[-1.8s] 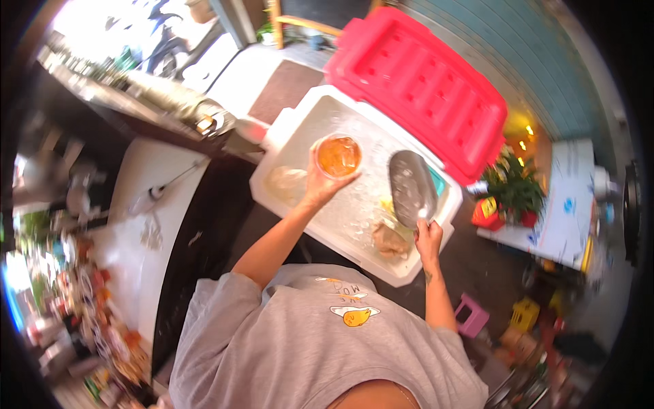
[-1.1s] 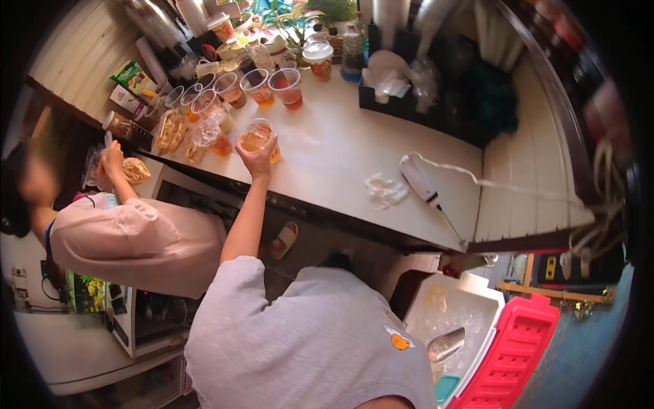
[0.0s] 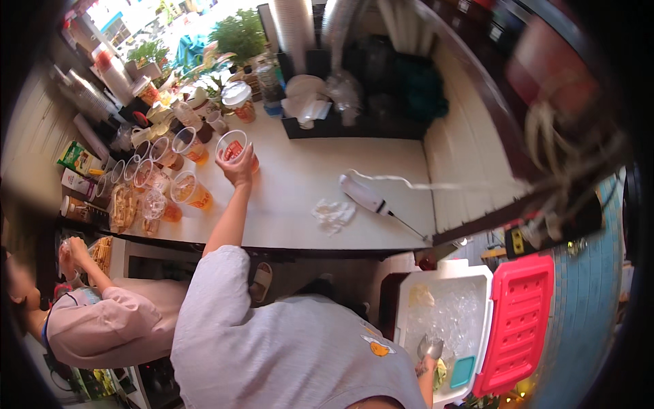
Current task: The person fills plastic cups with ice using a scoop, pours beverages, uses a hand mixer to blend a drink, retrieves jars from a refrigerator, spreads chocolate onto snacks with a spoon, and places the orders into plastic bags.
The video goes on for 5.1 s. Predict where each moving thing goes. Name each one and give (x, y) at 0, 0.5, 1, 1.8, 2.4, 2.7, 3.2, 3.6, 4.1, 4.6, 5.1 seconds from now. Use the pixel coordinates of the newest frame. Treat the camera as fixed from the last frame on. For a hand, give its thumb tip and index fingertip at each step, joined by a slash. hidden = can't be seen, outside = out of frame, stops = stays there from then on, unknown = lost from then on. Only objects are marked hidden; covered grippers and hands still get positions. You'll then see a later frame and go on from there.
metal ice scoop: (430, 350) (424, 324) (458, 362) (465, 374) (458, 364) (463, 359) (433, 331) (438, 324) (429, 332) (430, 336) (424, 345)
plastic cup of reddish tea: (236, 151) (406, 307) (453, 327) (464, 338) (471, 328) (474, 312) (316, 219) (231, 141) stops
left hand: (250, 145)/(220, 149) (380, 318)/(386, 270) (439, 338)/(459, 315) (453, 349)/(470, 325) (460, 338)/(478, 315) (465, 328)/(478, 296) (334, 240)/(307, 196) (248, 142)/(220, 137) (221, 116)/(220, 102) (196, 116)/(194, 113) (195, 135)/(183, 117)
right hand: (429, 351)/(425, 355) (411, 334)/(404, 336) (461, 385)/(457, 387) (462, 397)/(465, 394) (452, 387)/(449, 387) (448, 379)/(442, 380) (424, 344)/(415, 350) (432, 333)/(421, 340) (420, 341)/(410, 347) (418, 345)/(409, 351) (425, 357)/(420, 359)

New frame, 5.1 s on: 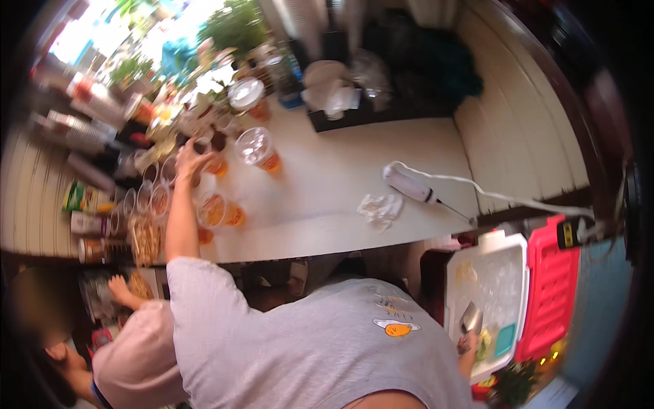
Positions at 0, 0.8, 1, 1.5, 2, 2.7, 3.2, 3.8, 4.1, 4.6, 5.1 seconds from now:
metal ice scoop: (471, 319) (478, 293) (490, 301) (511, 329) (508, 332) (496, 320) (480, 296) (485, 306) (488, 318) (476, 330) (461, 303)
plastic cup of yellow tea: (208, 156) (445, 280) (481, 279) (506, 298) (510, 300) (506, 287) (327, 191) (303, 142) stops
plastic cup of brown drink: (180, 176) (180, 176) (180, 176) (180, 176) (180, 176) (180, 176) (180, 176) (180, 176) (186, 177) (167, 164) (318, 252)
left hand: (213, 154)/(194, 138) (443, 295)/(465, 250) (477, 291)/(503, 266) (496, 306)/(525, 289) (500, 307)/(528, 289) (497, 300)/(522, 277) (342, 204)/(307, 163) (290, 152)/(263, 130) (192, 176)/(163, 170) (168, 156)/(148, 156) (297, 261)/(289, 202)
right hand: (472, 330)/(468, 333) (468, 306)/(462, 308) (481, 320)/(476, 321) (512, 353)/(509, 354) (507, 355)/(507, 353) (485, 337)/(477, 341) (475, 304)/(467, 312) (476, 312)/(471, 319) (478, 320)/(473, 326) (479, 325)/(473, 329) (457, 311)/(454, 315)

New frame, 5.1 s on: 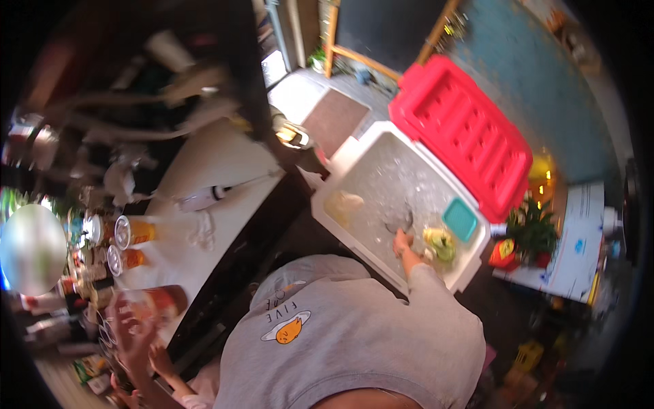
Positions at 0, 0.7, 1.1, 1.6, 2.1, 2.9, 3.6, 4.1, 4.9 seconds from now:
metal ice scoop: (398, 218) (433, 208) (437, 211) (436, 212) (443, 216) (440, 203) (398, 197) (418, 205) (411, 211)
plastic cup of brown drink: (150, 307) (389, 188) (402, 191) (399, 190) (407, 194) (382, 189) (143, 325) (119, 288) (113, 290)
left hand: (150, 319)/(121, 291) (388, 204)/(395, 162) (398, 204)/(406, 161) (401, 206)/(407, 164) (406, 206)/(413, 167) (382, 206)/(380, 164) (150, 316)/(130, 323) (129, 278)/(111, 290) (105, 342)/(99, 359)
right hand: (400, 228)/(400, 233) (456, 225)/(457, 236) (461, 226)/(463, 236) (460, 229)/(461, 229) (466, 235)/(468, 238) (457, 226)/(458, 235) (409, 210)/(412, 222) (418, 217)/(418, 228) (413, 213)/(415, 222)

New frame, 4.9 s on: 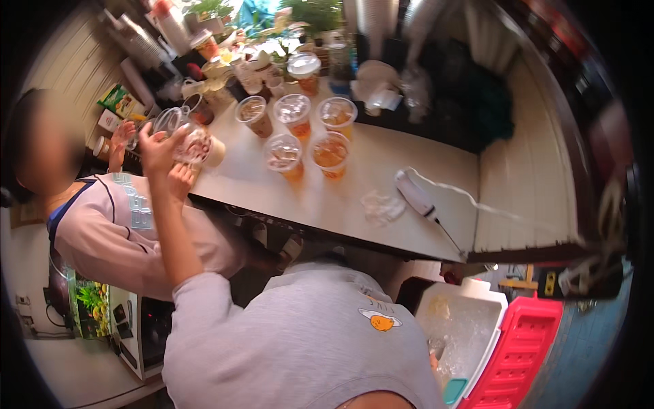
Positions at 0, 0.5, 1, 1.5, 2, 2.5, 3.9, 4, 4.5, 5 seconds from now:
metal ice scoop: (436, 348) (438, 333) (463, 351) (469, 372) (465, 362) (458, 361) (453, 358) (452, 354) (460, 327) (454, 350)
plastic cup of milky drink: (191, 141) (438, 316) (459, 323) (463, 345) (468, 327) (472, 317) (457, 323) (441, 316) (240, 184) (242, 147)
left hand: (183, 129)/(152, 124) (425, 334)/(449, 290) (448, 332)/(476, 311) (450, 348)/(483, 334) (453, 335)/(483, 323) (460, 324)/(487, 306) (442, 335)/(472, 317) (427, 330)/(454, 310) (254, 183)/(232, 159) (249, 145)/(216, 124)
right hand: (436, 351)/(428, 355) (429, 339)/(421, 342) (452, 371)/(440, 376) (470, 394)/(464, 403) (461, 373)/(453, 380) (450, 379)/(439, 385) (438, 371)/(430, 371) (438, 366)/(430, 365) (450, 335)/(441, 336) (440, 353)/(431, 354)

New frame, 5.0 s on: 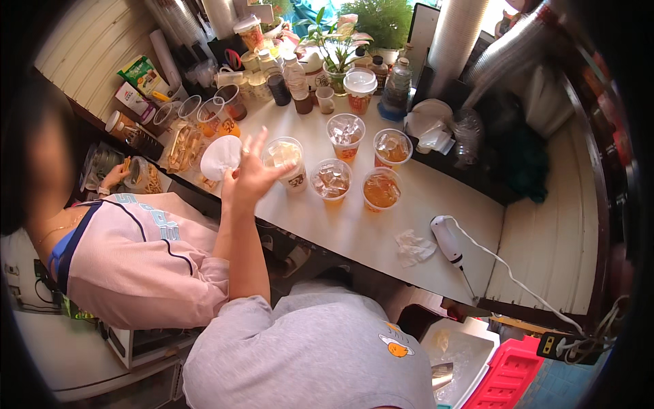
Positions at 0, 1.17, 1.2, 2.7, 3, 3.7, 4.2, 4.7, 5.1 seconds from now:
metal ice scoop: (441, 375) (421, 380) (422, 377) (452, 408) outside (432, 363) (437, 395) (444, 399) (444, 405)
plastic cup of orange drink: (218, 118) (208, 75) (204, 76) (453, 376) (455, 372) (463, 355) (456, 358) (456, 371) (457, 373)
left hand: (294, 159)/(256, 126) (215, 51)/(174, 57) (212, 48)/(173, 53) (446, 379)/(475, 376) (447, 378)/(477, 371) (453, 363)/(480, 357) (449, 363)/(475, 360) (450, 376)/(477, 373) (448, 378)/(476, 376)
right hand: (428, 376)/(419, 377) (421, 379)/(417, 382) (420, 379)/(417, 382) outside outside (422, 371)/(413, 370) outside outside outside

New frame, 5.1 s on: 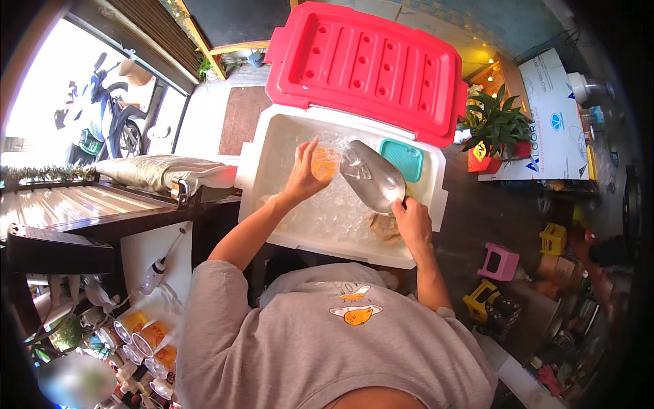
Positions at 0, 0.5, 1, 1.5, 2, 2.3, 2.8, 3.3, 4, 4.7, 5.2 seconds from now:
metal ice scoop: (372, 177) (373, 176) (335, 176) (346, 167) (341, 169) hidden hidden hidden (367, 179) (331, 167) (326, 174)
plastic cup of orange drink: (323, 164) (309, 161) (260, 199) outside (137, 390) (152, 376) (148, 375) (148, 375) (148, 375) (148, 375) hidden
plastic cup of orange drink: hidden hidden hidden hidden outside outside outside outside outside (141, 394) (237, 226)
left hand: (329, 179)/(318, 139) (319, 179)/(301, 138) (281, 213)/(246, 175) outside (132, 387)/(126, 397) (150, 368)/(139, 376) (148, 372)/(140, 367) outside outside outside/(119, 402) (254, 246)/(232, 204)
right hand: (396, 201)/(402, 209) (387, 203)/(387, 217) (345, 190)/(349, 201) (347, 178)/(352, 189) (324, 176)/(332, 183) (322, 179)/(329, 185) (315, 183)/(323, 186) (311, 189)/(318, 191) (356, 190)/(363, 190) (338, 179)/(344, 180) (336, 191)/(337, 200)

